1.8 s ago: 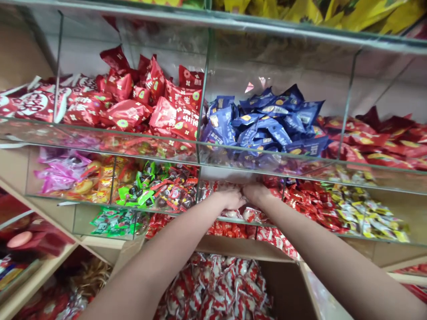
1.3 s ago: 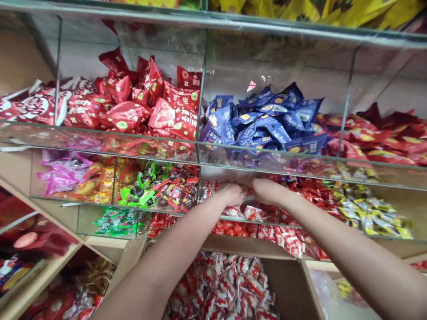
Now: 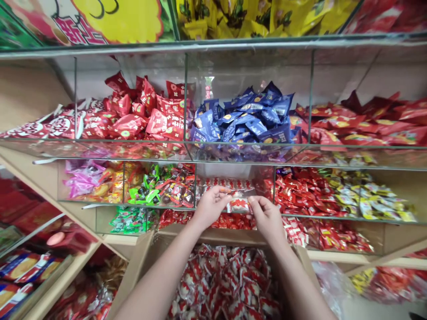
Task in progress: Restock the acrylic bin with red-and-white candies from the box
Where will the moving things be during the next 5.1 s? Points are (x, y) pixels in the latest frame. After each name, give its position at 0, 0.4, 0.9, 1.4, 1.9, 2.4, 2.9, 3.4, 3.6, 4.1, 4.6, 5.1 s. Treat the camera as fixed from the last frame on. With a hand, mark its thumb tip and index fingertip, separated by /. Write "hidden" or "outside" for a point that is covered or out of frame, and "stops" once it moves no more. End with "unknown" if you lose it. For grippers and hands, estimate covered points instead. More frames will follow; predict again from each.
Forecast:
red-and-white wrapped candy: (239, 204) (236, 205) (223, 201) (211, 190) hidden hidden hidden hidden hidden hidden hidden hidden
handful of red-and-white candies: hidden hidden (209, 266) (216, 281) (210, 275) (210, 274) (209, 275) (208, 280) (209, 274) (199, 269) (197, 266) (204, 264)
red-and-white wrapped candy: hidden hidden hidden hidden hidden hidden hidden hidden hidden (211, 253) (220, 232) (211, 193)
left hand: (232, 197)/(231, 192) (243, 213)/(240, 200) (217, 274)/(213, 256) (221, 291)/(221, 274) (220, 280)/(217, 267) (215, 284)/(218, 269) (214, 286)/(218, 270) (220, 282)/(219, 279) (219, 278)/(220, 273) (205, 245)/(210, 256) (202, 251)/(211, 256) (207, 256)/(211, 267)
right hand: (251, 199)/(247, 204) (249, 204)/(245, 205) (225, 202)/(222, 202) (208, 195)/(210, 193) (216, 200)/(218, 196) (214, 196)/(221, 193) (215, 194)/(220, 194) (217, 191)/(219, 193) (225, 190)/(222, 191) (213, 242)/(215, 251) (214, 227)/(217, 232) (207, 194)/(214, 192)

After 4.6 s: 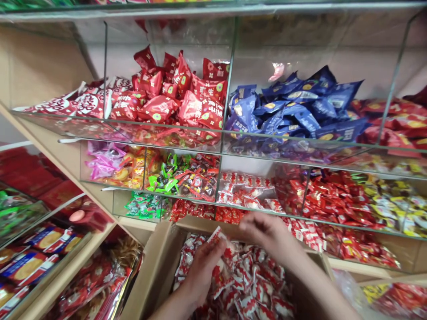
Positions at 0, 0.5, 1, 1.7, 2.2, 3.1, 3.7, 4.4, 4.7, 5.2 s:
handful of red-and-white candies: (220, 258) (225, 256) (224, 261) (220, 250) (220, 254) (221, 257) (222, 257) (226, 265) (228, 268) (229, 266)
red-and-white wrapped candy: (246, 227) (228, 185) (243, 184) (239, 237) (232, 240) (238, 250) (236, 241) (224, 185) (227, 186) hidden
left hand: (226, 243)/(233, 249) (229, 248)/(230, 259) (226, 246)/(233, 242) (226, 235)/(232, 235) (231, 241)/(233, 242) (232, 253)/(236, 244) (231, 259)/(237, 246) (234, 268)/(237, 260) (234, 271)/(238, 266) (236, 269)/(240, 265)
right hand: (240, 222)/(241, 227) (225, 186)/(231, 184) (242, 184)/(247, 179) (240, 248)/(242, 235) (239, 270)/(233, 259) (246, 253)/(243, 246) (235, 259)/(239, 244) (228, 185)/(225, 185) (227, 189)/(225, 192) (259, 187)/(256, 187)

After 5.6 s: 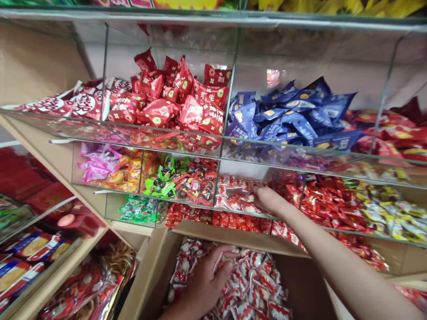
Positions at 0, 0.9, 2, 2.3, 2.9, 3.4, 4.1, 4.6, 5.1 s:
handful of red-and-white candies: (225, 261) (232, 265) (225, 264) (222, 264) (224, 265) (225, 266) (219, 255) (225, 273) (224, 263)
red-and-white wrapped candy: hidden (249, 246) (237, 187) (236, 188) (242, 186) hidden hidden hidden hidden
red-and-white wrapped candy: hidden hidden hidden hidden hidden hidden (241, 249) (241, 254) (261, 204)
left hand: (229, 264)/(233, 252) (244, 255)/(242, 254) (239, 266)/(238, 269) (236, 265)/(237, 269) (234, 266)/(236, 269) (236, 268)/(237, 271) (231, 252)/(232, 252) (229, 246)/(232, 249) (219, 246)/(226, 248)
right hand: (256, 198)/(252, 197) (262, 246)/(254, 238) (235, 191)/(237, 189) (235, 191)/(236, 192) (241, 188)/(242, 190) (246, 211)/(250, 211) (235, 270)/(236, 249) (250, 246)/(252, 255) (265, 204)/(266, 207)

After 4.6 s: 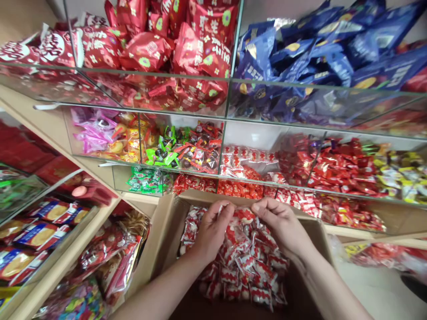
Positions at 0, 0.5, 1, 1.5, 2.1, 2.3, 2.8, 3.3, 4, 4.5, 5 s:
handful of red-and-white candies: (228, 229) (227, 222) (228, 224) (226, 221) (232, 242) (233, 240) (229, 226) (226, 224) (229, 226) (232, 228) (235, 233)
red-and-white wrapped candy: (244, 214) (266, 168) (259, 166) hidden hidden hidden hidden hidden hidden hidden hidden
red-and-white wrapped candy: hidden hidden hidden hidden (242, 222) (241, 223) (244, 226) (265, 164) hidden hidden hidden
left hand: (232, 208)/(235, 211) (222, 208)/(229, 210) (230, 217)/(236, 217) (223, 215)/(229, 207) (233, 214)/(239, 208) (233, 215)/(238, 209) (237, 219)/(241, 221) (232, 219)/(235, 222) (235, 225)/(235, 222) (237, 222)/(239, 218) (242, 215)/(244, 211)
right hand: (253, 207)/(255, 214) (271, 168)/(271, 171) (255, 171)/(256, 171) (259, 176)/(259, 180) (256, 220)/(256, 230) (252, 223)/(249, 220) (259, 243)/(249, 233) (256, 167)/(262, 170) (267, 175)/(268, 174) (274, 175)/(272, 169) (260, 222)/(258, 211)

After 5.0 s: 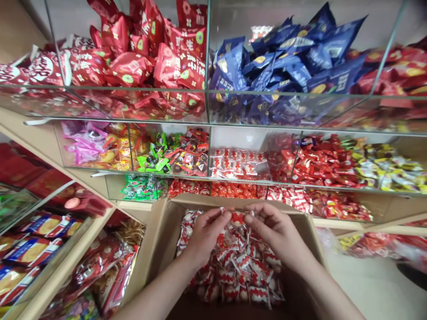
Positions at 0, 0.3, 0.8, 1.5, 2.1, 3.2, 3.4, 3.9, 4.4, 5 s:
red-and-white wrapped candy: hidden hidden hidden hidden (236, 222) (237, 230) (234, 232) (239, 190) (217, 151) (219, 152)
left hand: (230, 214)/(233, 211) (232, 215)/(234, 209) (225, 215)/(230, 219) (227, 232)/(229, 221) (239, 228)/(229, 202) (228, 226)/(224, 224) (222, 225)/(220, 225) (214, 218)/(218, 224) (224, 232)/(223, 236) (231, 238)/(228, 241)
right hand: (246, 219)/(245, 210) (252, 213)/(251, 216) (253, 230)/(241, 220) (258, 168)/(257, 172) (249, 224)/(249, 232) (249, 232)/(252, 240) (246, 240)/(247, 227) (251, 202)/(246, 197) (217, 152)/(216, 153) (218, 152)/(221, 154)

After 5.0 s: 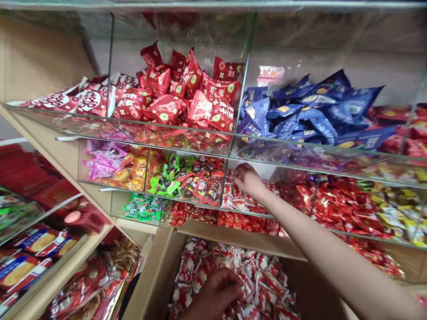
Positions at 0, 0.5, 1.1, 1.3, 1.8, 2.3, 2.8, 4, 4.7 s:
red-and-white wrapped candy: hidden hidden (244, 254) (269, 224) (230, 199) hidden hidden hidden hidden
red-and-white wrapped candy: hidden hidden hidden (234, 258) (227, 270) (243, 230) (261, 246) (256, 245) (242, 193)
left hand: (247, 284)/(241, 287) (247, 288)/(243, 291) (236, 242)/(244, 237) (231, 253)/(226, 244) (232, 273)/(228, 264) (247, 242)/(247, 238) (259, 250)/(260, 249) (252, 255)/(249, 242) (247, 263)/(246, 264)
right hand: (234, 179)/(235, 181) (244, 207)/(244, 208) (271, 274)/(254, 271) (252, 223)/(247, 228) (227, 202)/(230, 201) (251, 252)/(247, 226) (276, 254)/(273, 245) (270, 250)/(270, 237) (243, 200)/(239, 201)

